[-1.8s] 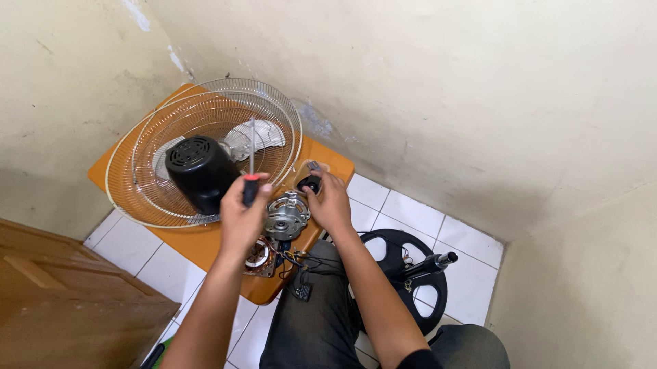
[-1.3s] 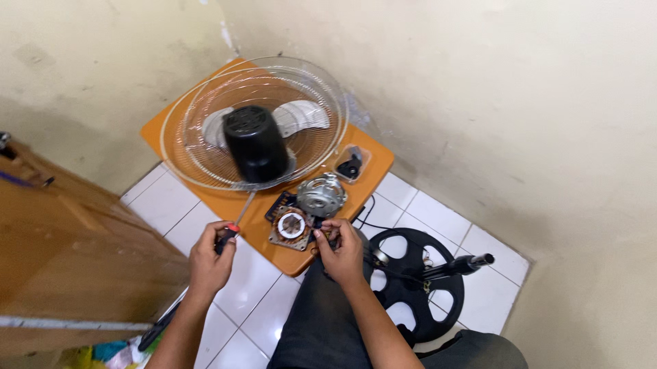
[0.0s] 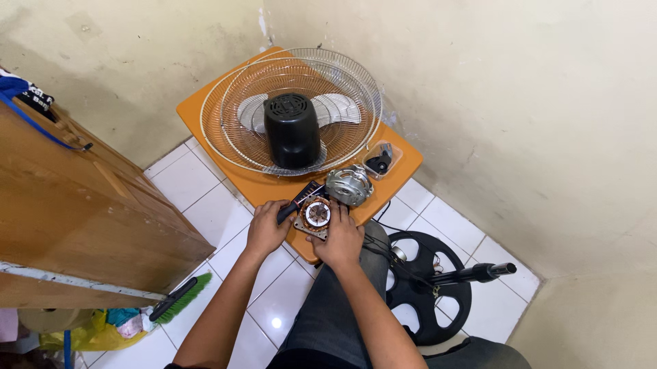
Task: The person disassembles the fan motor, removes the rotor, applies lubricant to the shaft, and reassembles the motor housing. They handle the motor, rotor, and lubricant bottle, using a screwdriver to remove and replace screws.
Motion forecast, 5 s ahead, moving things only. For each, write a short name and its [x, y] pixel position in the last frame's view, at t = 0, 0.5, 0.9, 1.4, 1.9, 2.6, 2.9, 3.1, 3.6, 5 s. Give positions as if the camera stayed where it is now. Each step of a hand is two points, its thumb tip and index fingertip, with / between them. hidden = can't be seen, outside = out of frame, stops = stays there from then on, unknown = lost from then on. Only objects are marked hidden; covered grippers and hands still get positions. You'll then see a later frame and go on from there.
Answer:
motor stator with copper windings: [315, 217] [322, 223] [328, 225] [346, 231] [394, 245] [441, 271] [443, 274] [443, 274] [425, 267] [304, 226]
metal rotor with shaft: [318, 213] [325, 218] [334, 220] [355, 225] [407, 245] [456, 284] [461, 289] [461, 290] [447, 286] [339, 222]
left hand: [292, 218]/[287, 202] [291, 219]/[289, 207] [294, 219]/[287, 203] [298, 219]/[296, 208] [394, 254]/[385, 220] [454, 290]/[442, 248] [460, 295]/[447, 248] [460, 296]/[450, 247] [429, 271]/[423, 235] [284, 218]/[295, 210]
right hand: [308, 240]/[336, 198] [310, 244]/[344, 207] [316, 249]/[350, 209] [333, 255]/[356, 215] [378, 272]/[410, 233] [484, 276]/[452, 250] [491, 284]/[460, 254] [488, 284]/[456, 254] [483, 282]/[461, 271] [328, 233]/[339, 219]

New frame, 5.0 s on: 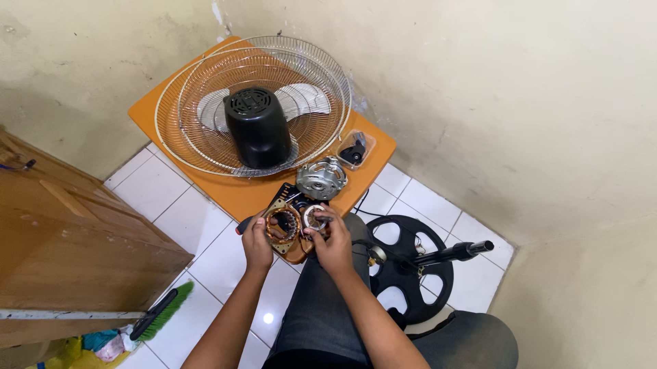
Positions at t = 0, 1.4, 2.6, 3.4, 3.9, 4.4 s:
screwdriver with black and red handle: [246, 224] [263, 217] [249, 219] [339, 230] [418, 252] [423, 264]
left hand: [259, 218]/[271, 209] [262, 224]/[261, 215] [244, 228]/[242, 221] [332, 241]/[331, 224] [415, 262]/[416, 253] [421, 271]/[420, 264]
right hand: [306, 230]/[316, 214] [334, 213]/[333, 207] [323, 216]/[344, 201] [380, 231]/[402, 214] [472, 247]/[507, 231] [438, 251]/[463, 236]

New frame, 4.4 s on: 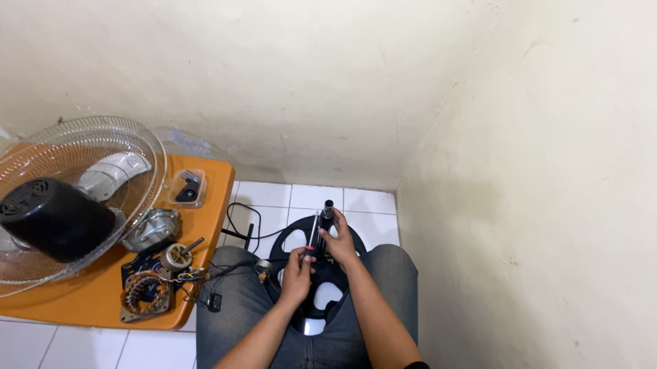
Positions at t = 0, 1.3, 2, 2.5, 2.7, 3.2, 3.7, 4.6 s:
screwdriver with black and red handle: [309, 248] [138, 278] [135, 288] [142, 274] [130, 280] stops
left hand: [310, 255]/[309, 249] [127, 297]/[121, 280] [138, 287]/[124, 273] [149, 274]/[132, 261] [212, 266]/[208, 259] [316, 220]/[311, 199] [323, 227]/[321, 212] [303, 220]/[310, 200]
right hand: [318, 230]/[333, 206] [232, 278]/[226, 257] [178, 307]/[171, 284] [243, 247]/[246, 230] [307, 216]/[329, 190] [311, 227]/[316, 208] [319, 232]/[320, 218] [303, 221]/[316, 211]

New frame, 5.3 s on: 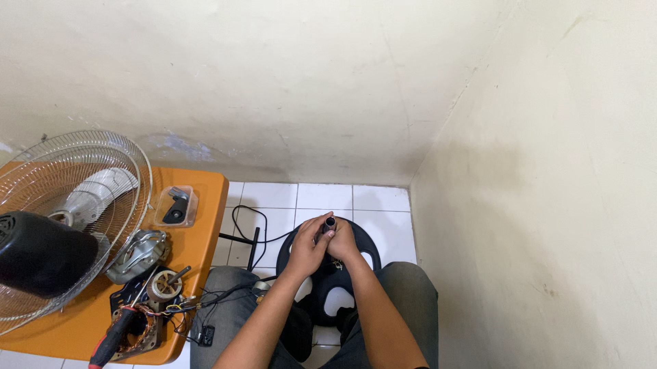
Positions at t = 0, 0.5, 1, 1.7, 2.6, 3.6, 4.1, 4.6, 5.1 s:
left hand: [332, 234]/[331, 214] [333, 230]/[330, 215] [309, 236]/[311, 213] [316, 244]/[313, 224] [336, 241]/[329, 235] [341, 242]/[339, 233] [344, 243]/[344, 238] [342, 236]/[336, 225] [344, 244]/[338, 230]
right hand: [322, 231]/[321, 231] [324, 231]/[323, 222] [307, 232]/[324, 226] [318, 231]/[326, 222] [313, 235]/[324, 235] [316, 238]/[319, 235] [308, 240]/[317, 226] [316, 225]/[324, 230] [316, 229]/[326, 230]

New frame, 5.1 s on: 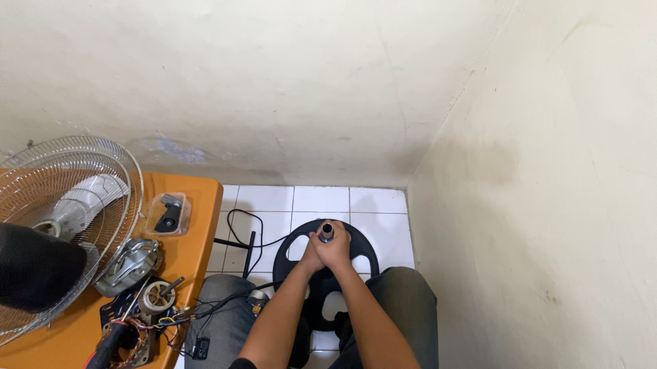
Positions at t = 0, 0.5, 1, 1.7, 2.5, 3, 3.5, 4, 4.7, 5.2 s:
left hand: [340, 247]/[334, 233] [340, 246]/[335, 230] [338, 248]/[334, 233] [331, 241]/[328, 237] [337, 240]/[335, 233] [334, 248]/[335, 232] [347, 232]/[336, 234] [340, 236]/[336, 235] [340, 230]/[332, 226] [341, 236]/[337, 236]
right hand: [311, 233]/[321, 234] [311, 238]/[318, 237] [303, 241]/[315, 240] [313, 227]/[321, 240] [309, 220]/[319, 233] [306, 228]/[320, 234] [363, 229]/[335, 226] [363, 225]/[325, 225] [312, 251]/[318, 237] [313, 248]/[319, 241]

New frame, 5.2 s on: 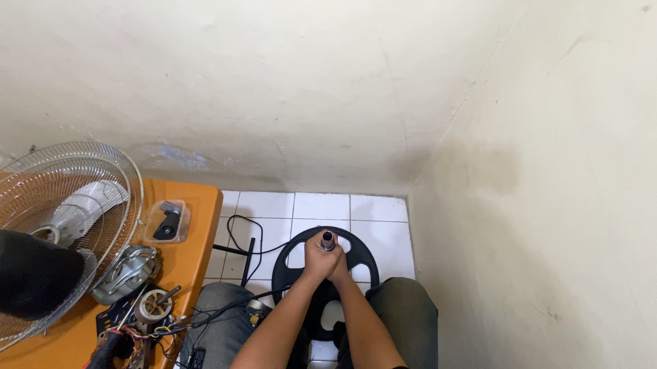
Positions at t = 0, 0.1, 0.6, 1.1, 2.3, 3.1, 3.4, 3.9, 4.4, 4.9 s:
left hand: [339, 245]/[335, 244] [339, 245]/[336, 245] [338, 251]/[336, 248] [340, 255]/[336, 241] [347, 250]/[337, 250] [340, 240]/[333, 246] [350, 247]/[326, 235] [338, 244]/[333, 245] [337, 248]/[333, 245] [333, 257]/[326, 236]
right hand: [311, 256]/[317, 248] [311, 255]/[317, 251] [312, 252]/[316, 247] [313, 246]/[320, 232] [308, 255]/[316, 245] [334, 239]/[316, 243] [322, 241]/[318, 242] [315, 243]/[315, 241] [308, 252]/[316, 250] [318, 252]/[320, 239]

